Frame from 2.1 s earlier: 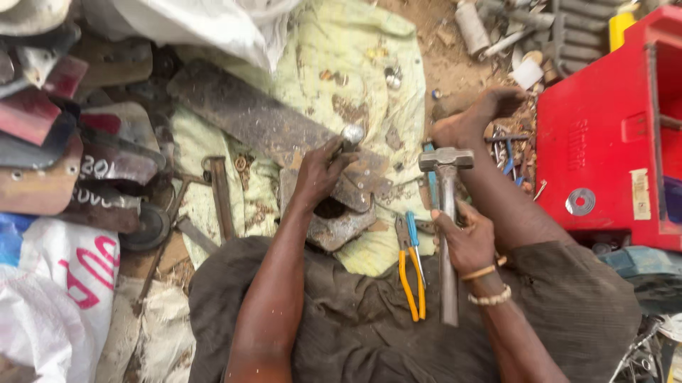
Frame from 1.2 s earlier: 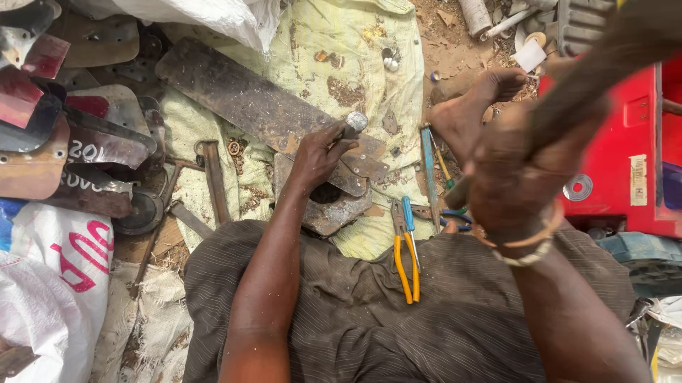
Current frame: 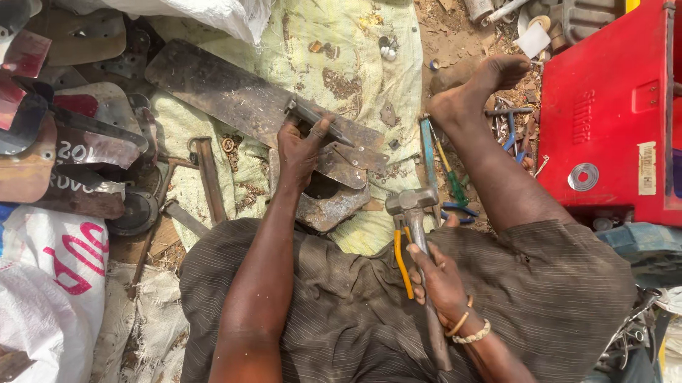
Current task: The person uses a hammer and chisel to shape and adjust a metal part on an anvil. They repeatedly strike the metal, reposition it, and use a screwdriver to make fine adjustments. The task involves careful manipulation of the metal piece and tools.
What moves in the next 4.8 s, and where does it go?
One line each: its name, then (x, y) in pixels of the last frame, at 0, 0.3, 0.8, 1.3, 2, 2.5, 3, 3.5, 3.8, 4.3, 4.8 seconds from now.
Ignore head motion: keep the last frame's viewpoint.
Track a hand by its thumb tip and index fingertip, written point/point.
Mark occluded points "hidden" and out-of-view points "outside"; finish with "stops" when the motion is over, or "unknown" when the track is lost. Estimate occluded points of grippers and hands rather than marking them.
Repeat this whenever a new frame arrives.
steel hammer: (422, 255) (437, 214) (408, 231) (404, 260) (375, 278) (375, 278) (375, 278) (375, 278) (375, 278) (403, 256) (367, 175)
steel chisel: (320, 121) (349, 151) (357, 164) (345, 157) (270, 115) (292, 129) (304, 128) (303, 129) (311, 133) stops
long rusty metal plate: (264, 106) (258, 116) (263, 114) (259, 119) (229, 90) (220, 101) (229, 102) (233, 106) (228, 109) (223, 110) (221, 108)
left hand: (328, 122)/(323, 113) (365, 156)/(355, 143) (374, 173)/(363, 160) (352, 150)/(340, 145) (269, 116)/(261, 104) (306, 129)/(301, 118) (323, 136)/(317, 122) (323, 136)/(317, 126) (324, 141)/(320, 122) (332, 144)/(329, 134) (331, 144)/(328, 137)
right hand: (412, 240)/(407, 244) (426, 225)/(420, 223) (396, 233)/(399, 220) (395, 247)/(386, 248) (348, 137)/(355, 125) (339, 158)/(349, 143) (339, 158)/(350, 143) (339, 160)/(350, 143) (347, 174)/(368, 157) (391, 260)/(401, 238) (374, 179)/(384, 160)

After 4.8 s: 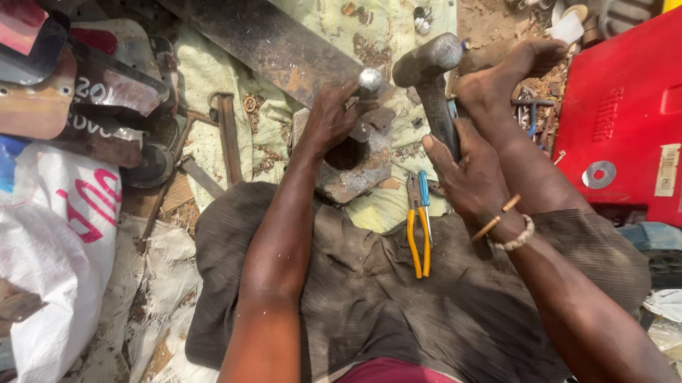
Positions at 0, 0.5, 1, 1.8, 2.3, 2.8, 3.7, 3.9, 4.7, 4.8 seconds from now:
steel hammer: (442, 126) (435, 123) (445, 119) (411, 248) (411, 246) stops
steel chisel: (364, 89) (372, 81) (370, 87) (340, 87) (324, 96) (334, 93) (341, 96) stops
blue-handled screwdriver: (425, 200) (425, 200) (425, 200) (425, 200) (425, 200) (462, 169) (384, 163) (383, 163) (389, 159) (391, 158)
long rusty metal plate: (272, 48) (283, 48) (291, 47) (293, 51) (307, 57) (301, 63) stops
left hand: (378, 104)/(374, 96) (380, 103)/(377, 90) (378, 105)/(375, 98) (352, 84)/(348, 76) (326, 74)/(331, 89) (354, 110)/(338, 101) (359, 121)/(338, 101) stops
right hand: (433, 138)/(444, 122) (431, 135)/(444, 126) (438, 124)/(450, 126) (395, 241)/(395, 250) (406, 236)/(418, 241) (458, 169)/(474, 155) (386, 184)/(391, 165) (382, 176)/(389, 162) (392, 168)/(390, 163) (393, 168)/(392, 161)

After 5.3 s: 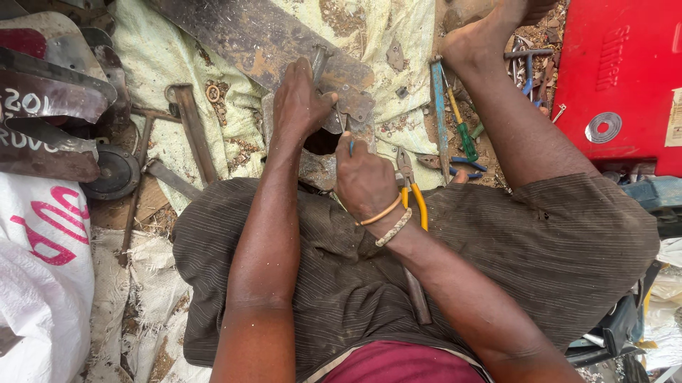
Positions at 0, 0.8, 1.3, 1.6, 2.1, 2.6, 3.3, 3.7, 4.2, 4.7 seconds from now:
steel chisel: (317, 73) (319, 69) (314, 66) (306, 63) (298, 64) (296, 59) (295, 58) (302, 59) (304, 60) (287, 51)
blue-handled screwdriver: (350, 140) (423, 178) (422, 181) (430, 148) stops
yellow-handled pliers: (411, 194) (411, 194) (411, 194) (414, 194) (447, 212) (372, 167) (345, 155) (354, 168) (432, 187) (433, 175)
long rusty metal plate: (263, 40) (250, 29) (260, 27) (251, 21) (248, 26) (241, 28) (242, 24) (261, 24) (268, 22) (265, 18)
left hand: (336, 95)/(311, 69) (326, 92)/(315, 72) (327, 78)/(312, 76) (321, 72)/(307, 77) (316, 60)/(306, 75) (314, 57)/(304, 76) (314, 57)/(304, 78) (316, 64)/(306, 80) (322, 61)/(308, 81) (297, 41)/(298, 63)
right hand: (350, 159)/(348, 134) (428, 190)/(432, 177) (410, 196)/(434, 183) (406, 210)/(420, 184) (452, 233)/(442, 202) (378, 188)/(352, 158) (352, 151)/(333, 164) (363, 188)/(369, 183) (431, 190)/(420, 185) (365, 140)/(381, 103)

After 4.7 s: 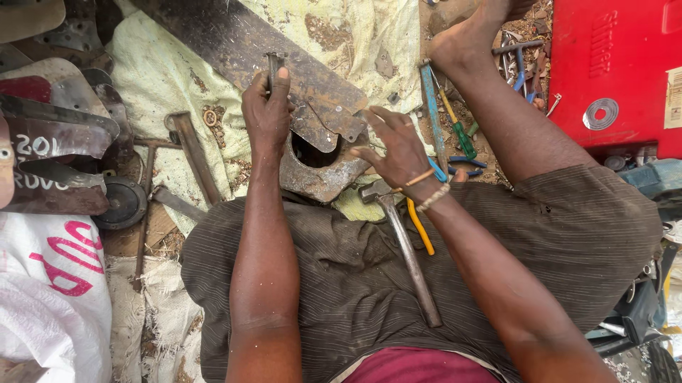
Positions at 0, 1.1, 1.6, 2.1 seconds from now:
steel chisel: (274, 80) (319, 77) stops
left hand: (282, 70)/(286, 89) (336, 85)/(332, 75) (337, 87)/(334, 80) (340, 87)/(336, 81)
right hand: (358, 156)/(369, 119) (335, 139)/(339, 118) stops

